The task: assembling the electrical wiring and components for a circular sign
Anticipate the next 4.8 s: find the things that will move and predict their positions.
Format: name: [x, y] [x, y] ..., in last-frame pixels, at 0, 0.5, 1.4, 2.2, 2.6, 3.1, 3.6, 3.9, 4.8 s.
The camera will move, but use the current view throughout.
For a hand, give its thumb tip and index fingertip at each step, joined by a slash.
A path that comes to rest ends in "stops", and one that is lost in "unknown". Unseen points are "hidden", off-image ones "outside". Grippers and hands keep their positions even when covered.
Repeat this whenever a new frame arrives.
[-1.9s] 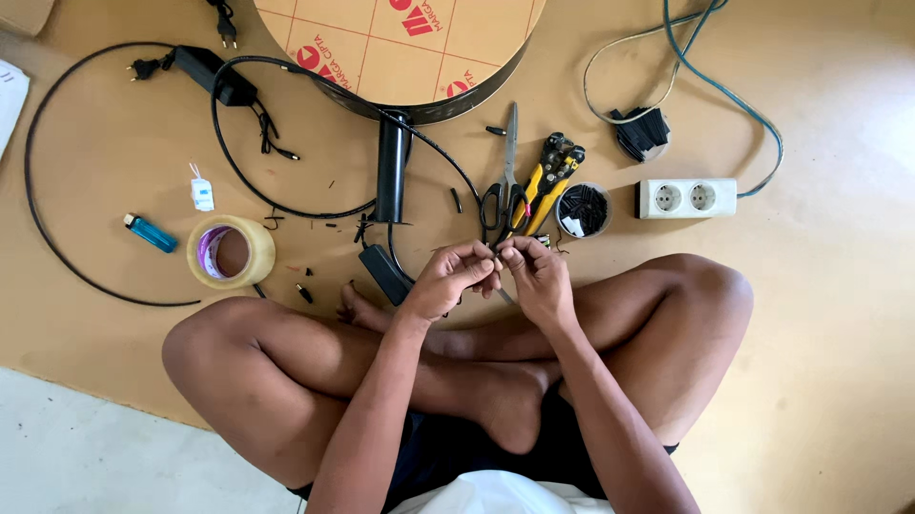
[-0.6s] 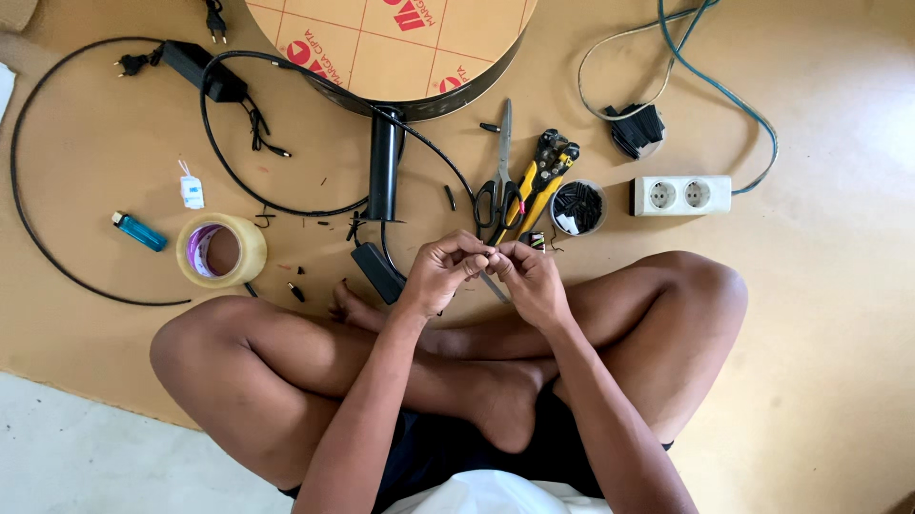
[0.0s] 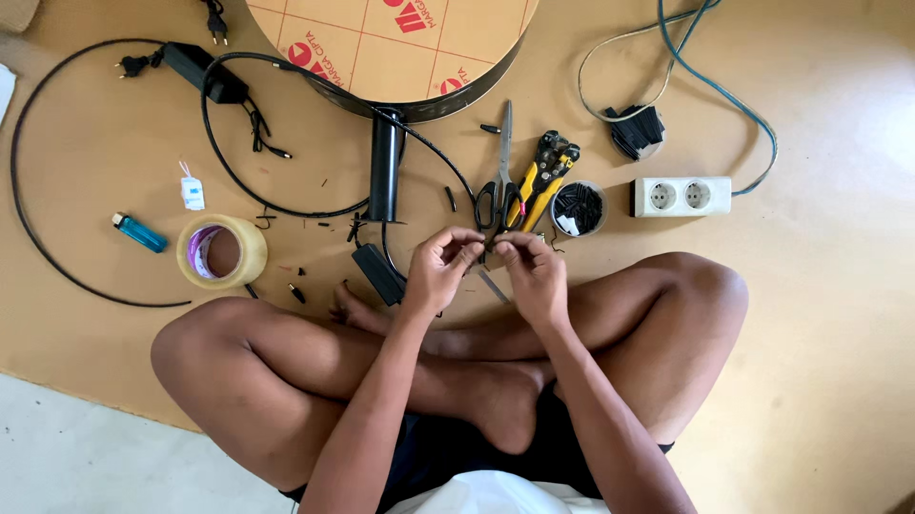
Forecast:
left hand: [482, 244]/[485, 239] [468, 236]/[470, 236] [460, 234]/[461, 232] [475, 238]/[471, 235] [473, 242]/[470, 239] [470, 246]/[467, 245] [468, 244]/[470, 248] [465, 243]/[469, 249] [464, 239]/[471, 259]
right hand: [504, 242]/[498, 240] [504, 297]/[508, 297] [502, 294]/[504, 285] [489, 262]/[490, 257] [490, 261]/[491, 255] [490, 265]/[488, 258] [490, 268]/[488, 261] stops

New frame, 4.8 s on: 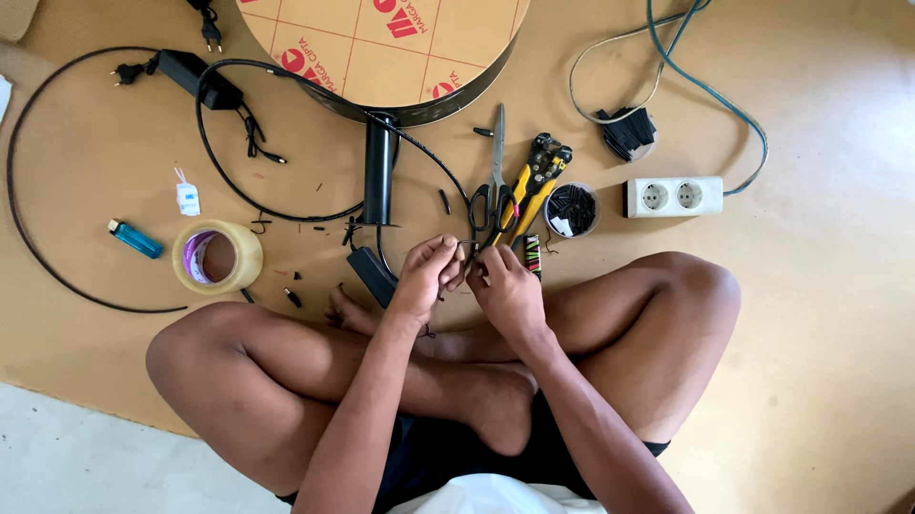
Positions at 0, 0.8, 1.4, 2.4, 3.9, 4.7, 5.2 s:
left hand: [456, 239]/[464, 259] [466, 248]/[470, 253] [481, 259]/[482, 265] [481, 260]/[483, 252] [470, 261]/[471, 248] [477, 251]/[485, 255] [480, 255]/[485, 252]
right hand: [481, 268]/[480, 267] [487, 275]/[480, 267] [494, 242]/[491, 236] [481, 256]/[485, 240] [491, 249]/[481, 241] [495, 244]/[483, 238] [480, 250]/[477, 234]

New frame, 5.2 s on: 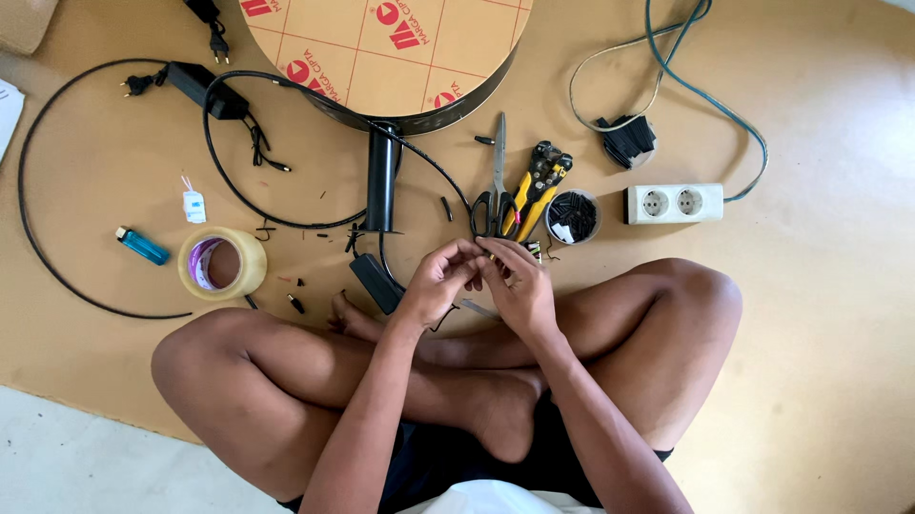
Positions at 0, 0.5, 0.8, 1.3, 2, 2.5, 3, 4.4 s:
right hand: [481, 257]/[478, 241] [482, 258]/[476, 252] [483, 258]/[478, 256] [491, 251]/[489, 245] [494, 251]/[488, 262] [488, 254]/[483, 256] [488, 253]/[485, 254] [475, 259]/[475, 237]

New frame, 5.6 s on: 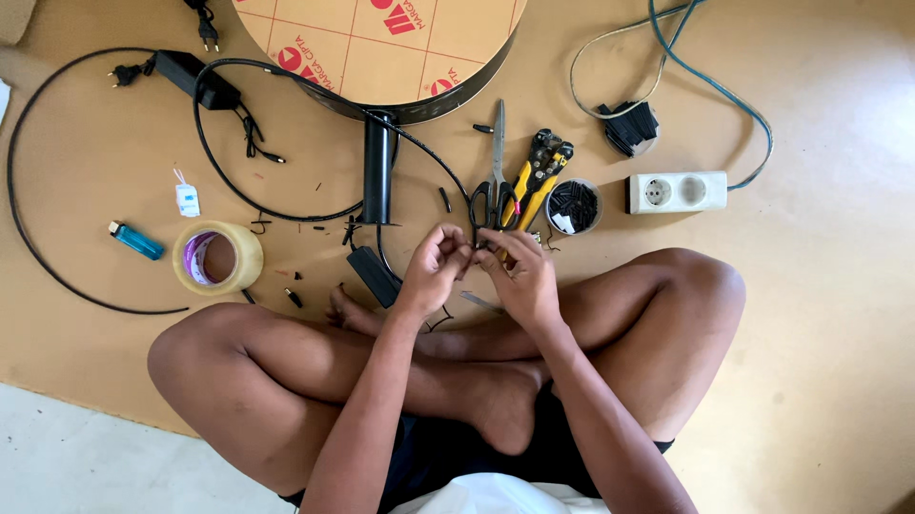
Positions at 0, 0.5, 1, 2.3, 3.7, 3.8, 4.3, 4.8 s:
left hand: [470, 249]/[465, 245] [478, 246]/[478, 242] [478, 250]/[482, 252] [482, 255]/[484, 237] [483, 254]/[483, 247] stops
right hand: [479, 248]/[479, 230] [490, 246]/[491, 240] [494, 242]/[488, 243] [487, 246]/[487, 259] [493, 244]/[492, 240] stops

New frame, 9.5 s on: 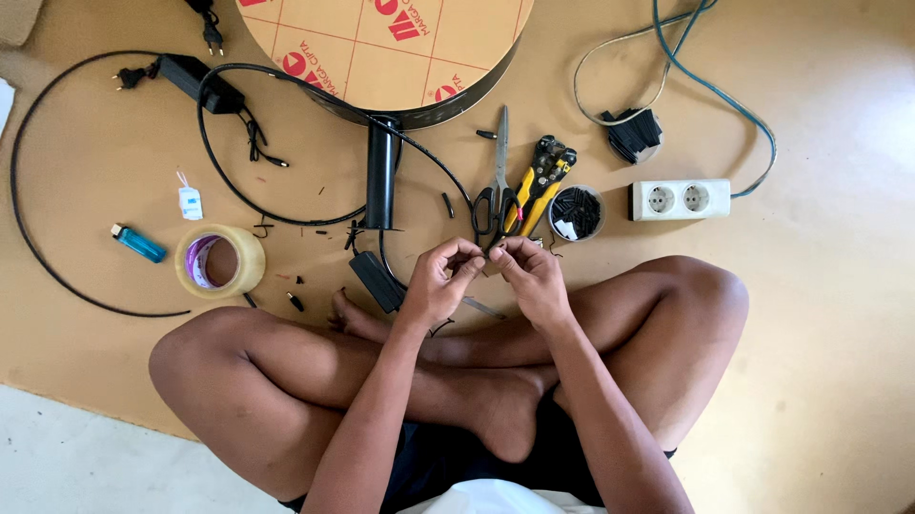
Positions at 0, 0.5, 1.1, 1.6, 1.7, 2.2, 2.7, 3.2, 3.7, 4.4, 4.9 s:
right hand: [494, 250]/[494, 253] [495, 252]/[488, 249] [494, 250]/[489, 253] [481, 262]/[479, 253] [486, 260]/[483, 255] [492, 262]/[489, 259] [497, 257]/[491, 257] [500, 250]/[497, 248] [484, 282]/[474, 266] [485, 259]/[484, 256] [485, 263]/[487, 255]

